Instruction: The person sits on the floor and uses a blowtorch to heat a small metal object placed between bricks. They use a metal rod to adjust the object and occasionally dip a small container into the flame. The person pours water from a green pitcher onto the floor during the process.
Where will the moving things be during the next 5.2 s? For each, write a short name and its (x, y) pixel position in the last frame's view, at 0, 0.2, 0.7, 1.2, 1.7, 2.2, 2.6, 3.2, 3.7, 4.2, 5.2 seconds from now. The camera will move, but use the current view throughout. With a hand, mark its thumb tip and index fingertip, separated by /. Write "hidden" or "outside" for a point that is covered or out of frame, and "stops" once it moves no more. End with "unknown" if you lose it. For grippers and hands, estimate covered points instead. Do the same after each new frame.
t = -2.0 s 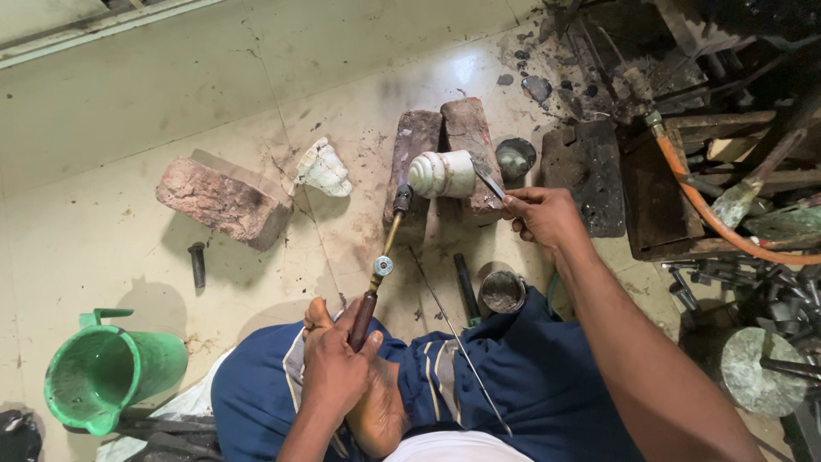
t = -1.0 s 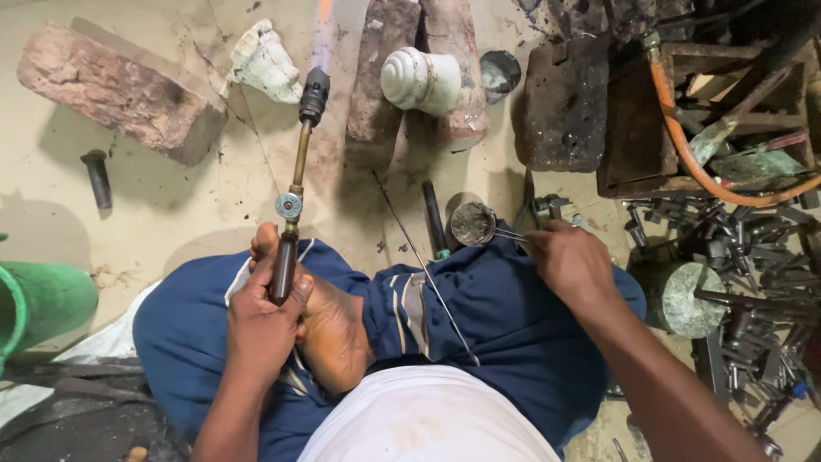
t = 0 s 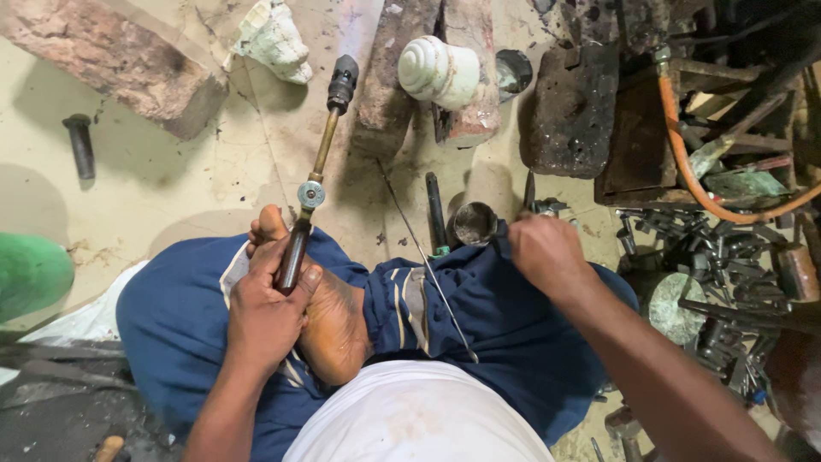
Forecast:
brass gas blowtorch: (317, 172) (318, 174) (322, 173) (328, 173) (292, 186) (304, 189) (352, 154) (355, 147) stops
green plastic pitcher: (28, 275) (28, 275) (28, 275) (28, 275) (28, 275) (28, 275) (28, 275) (28, 275) outside outside (4, 178)
small metal cup: (475, 223) (475, 226) (472, 214) (478, 200) stops
long metal tweezers: (503, 232) (499, 239) (506, 225) (505, 225) (614, 226) (618, 218) stops
left hand: (319, 268)/(300, 237) (321, 271)/(300, 241) (322, 274)/(303, 241) (323, 272)/(304, 240) (284, 292)/(262, 264) (283, 265)/(264, 243) (311, 238)/(285, 224) (0, 314)/outside outside (44, 280)/outside (78, 263)/(48, 252)
right hand: (523, 238)/(524, 244) (517, 233)/(518, 242) (524, 229)/(518, 233) (523, 225)/(519, 225) (612, 236)/(618, 227) (522, 213)/(533, 208) (515, 218)/(530, 214) (518, 198)/(528, 198) (478, 143)/(483, 132) (23, 203)/(18, 193) (412, 81)/(418, 117)

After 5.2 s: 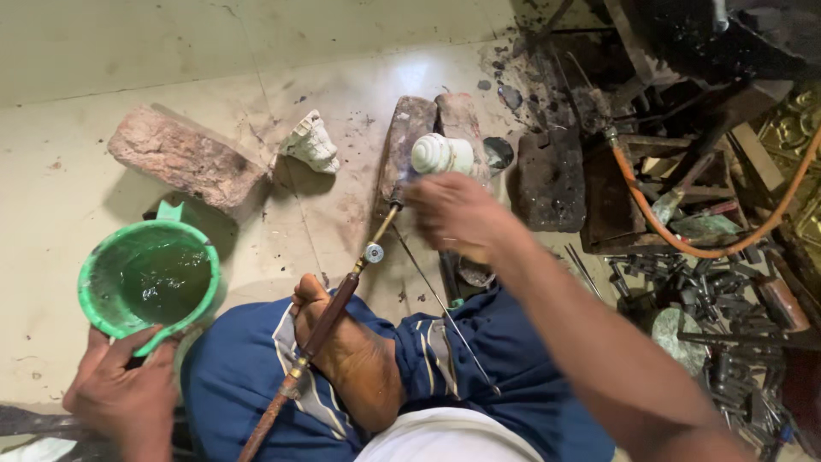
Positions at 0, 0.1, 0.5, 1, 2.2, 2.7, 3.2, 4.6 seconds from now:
brass gas blowtorch: (376, 239) (376, 239) (376, 239) (366, 239) (275, 285) (277, 297) (295, 308) (289, 316)
green plastic pitcher: (151, 280) (139, 288) (130, 297) (140, 288) stops
small metal cup: (476, 272) (476, 272) (476, 272) (476, 272) (476, 272) (473, 266) (472, 216) (420, 189)
teal-handled pliers: hidden hidden hidden (528, 255) (515, 262) (507, 260) (516, 228) (473, 191)
left hand: (171, 343)/(153, 335) (163, 343)/(145, 335) (154, 351)/(125, 344) (364, 296)/(328, 248) (281, 305)/(254, 319) (280, 316)/(253, 332) (279, 330)/(275, 331) (269, 333)/(280, 330)
right hand: (414, 194)/(421, 217) (450, 212)/(459, 235) (495, 245)/(491, 238) (514, 269)/(532, 265) (520, 275)/(530, 271) (513, 272)/(521, 266) (529, 234)/(533, 240) (472, 214)/(491, 219)

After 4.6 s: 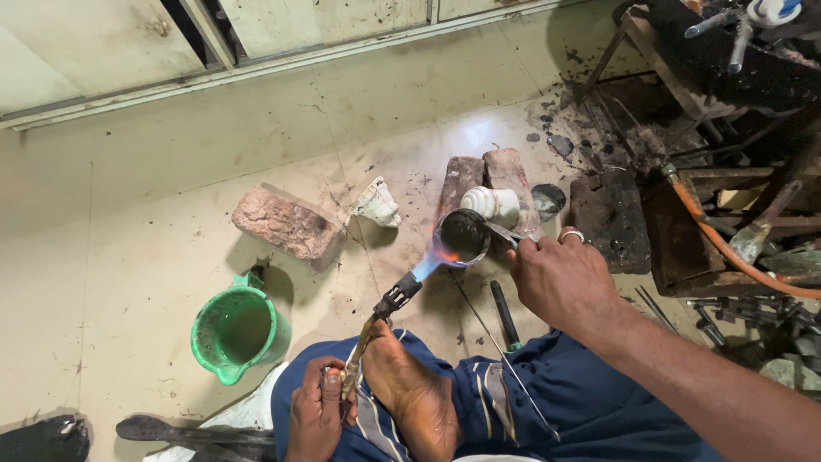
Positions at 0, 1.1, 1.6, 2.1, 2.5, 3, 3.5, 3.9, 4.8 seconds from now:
small metal cup: (462, 237) (465, 240) (462, 241) (469, 238) (472, 240) (476, 238) (476, 237) (477, 237) (472, 251)
right hand: (511, 257)/(534, 262) (518, 259)/(540, 264) (515, 259)/(538, 265) (521, 256)/(545, 264) (524, 259)/(548, 267) (526, 257)/(552, 267) (527, 256)/(552, 266) (528, 256)/(552, 267) (520, 253)/(546, 257)

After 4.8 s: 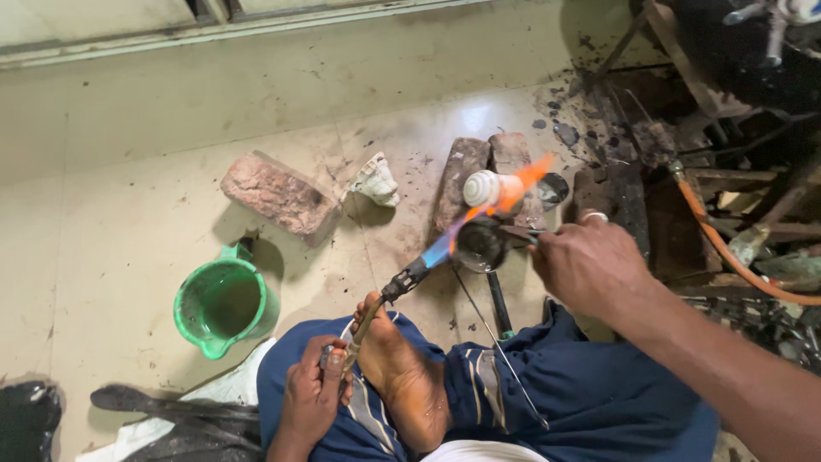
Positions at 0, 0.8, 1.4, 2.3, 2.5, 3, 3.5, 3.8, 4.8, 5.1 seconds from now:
brass gas blowtorch: (357, 340) (363, 338) (366, 334) (367, 334) (369, 334) (370, 333) stops
small metal cup: (480, 244) (486, 224) (472, 226) (472, 232) (468, 229) (468, 223) (467, 224) stops
teal-handled pliers: (527, 236) (528, 210) (516, 213) (514, 219) (512, 216) (511, 212) (510, 212) (515, 211) (526, 222) (523, 221)
left hand: (341, 351)/(345, 348) (349, 349)/(351, 345) (352, 348)/(354, 346) (355, 347)/(354, 344) (357, 347)/(356, 342) stops
right hand: (531, 250)/(557, 257) (538, 230)/(570, 242) (531, 230)/(555, 239) (518, 231)/(552, 239) (525, 229)/(554, 238) (519, 227)/(559, 240) (519, 222)/(554, 236) (515, 225)/(554, 236) (528, 228)/(554, 236) (517, 226)/(541, 228)

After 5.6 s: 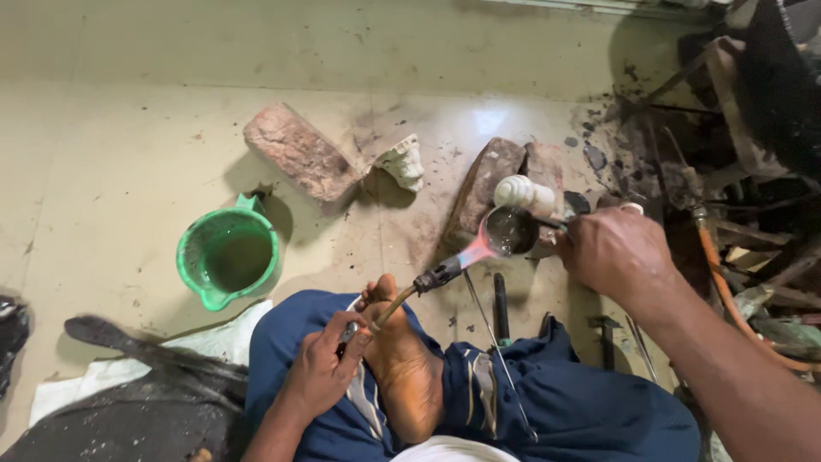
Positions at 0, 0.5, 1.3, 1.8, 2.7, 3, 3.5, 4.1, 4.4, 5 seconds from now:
brass gas blowtorch: (381, 318) (380, 317) (381, 320) (381, 322) (381, 322) (381, 321) (381, 322) (379, 324) (376, 329) (363, 327)
small metal cup: (509, 231) (515, 229) (512, 230) (514, 236) (517, 241) (519, 236) (510, 237) (516, 243) (527, 256) (545, 296)
teal-handled pliers: (557, 226) (559, 224) (557, 224) (559, 230) (563, 238) (565, 233) (557, 234) (565, 245) (574, 261) (578, 304)
left hand: (367, 332)/(362, 324) (367, 334)/(362, 324) (367, 336)/(362, 325) (368, 337)/(362, 328) (369, 337)/(363, 325) (369, 335)/(362, 324) (367, 337)/(362, 328) (367, 341)/(362, 330) (364, 343)/(361, 332) (362, 352)/(351, 322)
right hand: (554, 244)/(585, 253) (563, 241)/(586, 250) (561, 245)/(584, 255) (562, 252)/(593, 264) (563, 250)/(588, 260) (566, 252)/(589, 259) (559, 255)/(583, 262) (566, 261)/(589, 269) (573, 276)/(591, 287) (570, 315)/(582, 323)

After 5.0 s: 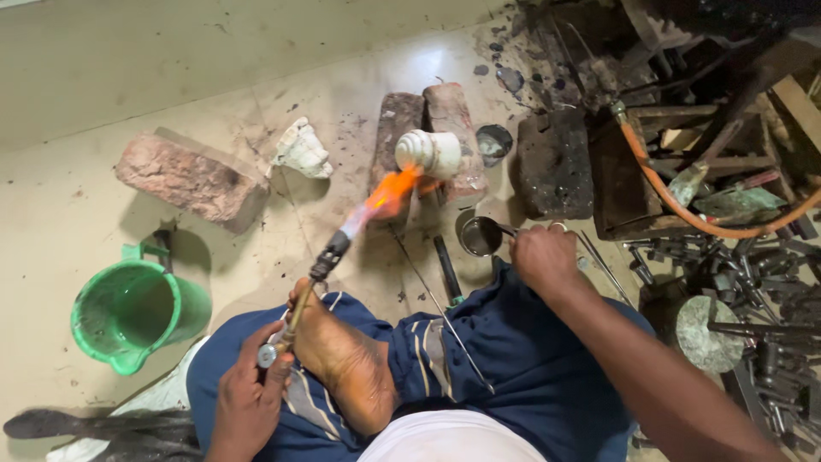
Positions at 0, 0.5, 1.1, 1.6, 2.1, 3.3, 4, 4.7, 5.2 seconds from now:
brass gas blowtorch: (290, 327) (280, 321) (281, 334) (311, 345) (319, 337) (332, 347) (323, 340) (295, 333) (297, 333)
long metal tweezers: (603, 264) (603, 264) (603, 264) (601, 259) (504, 238) (502, 245) (525, 236) (449, 162) (444, 169)
teal-handled pliers: (513, 232) (543, 244) (571, 263) (596, 280) (596, 280) (596, 280) hidden hidden hidden
left hand: (292, 353)/(279, 325) (283, 355)/(262, 318) (287, 369)/(264, 325) (319, 380)/(285, 343) (329, 368)/(299, 330) (344, 380)/(315, 338) (334, 373)/(306, 333) (306, 367)/(278, 328) (307, 365)/(278, 328)
right hand: (513, 244)/(528, 249) (546, 249)/(558, 257) (613, 282)/(618, 283) (610, 265)/(611, 265) (517, 240)/(512, 245) (516, 251)/(502, 248) (553, 248)/(543, 233) (485, 170)/(483, 157) (482, 179)/(476, 166)

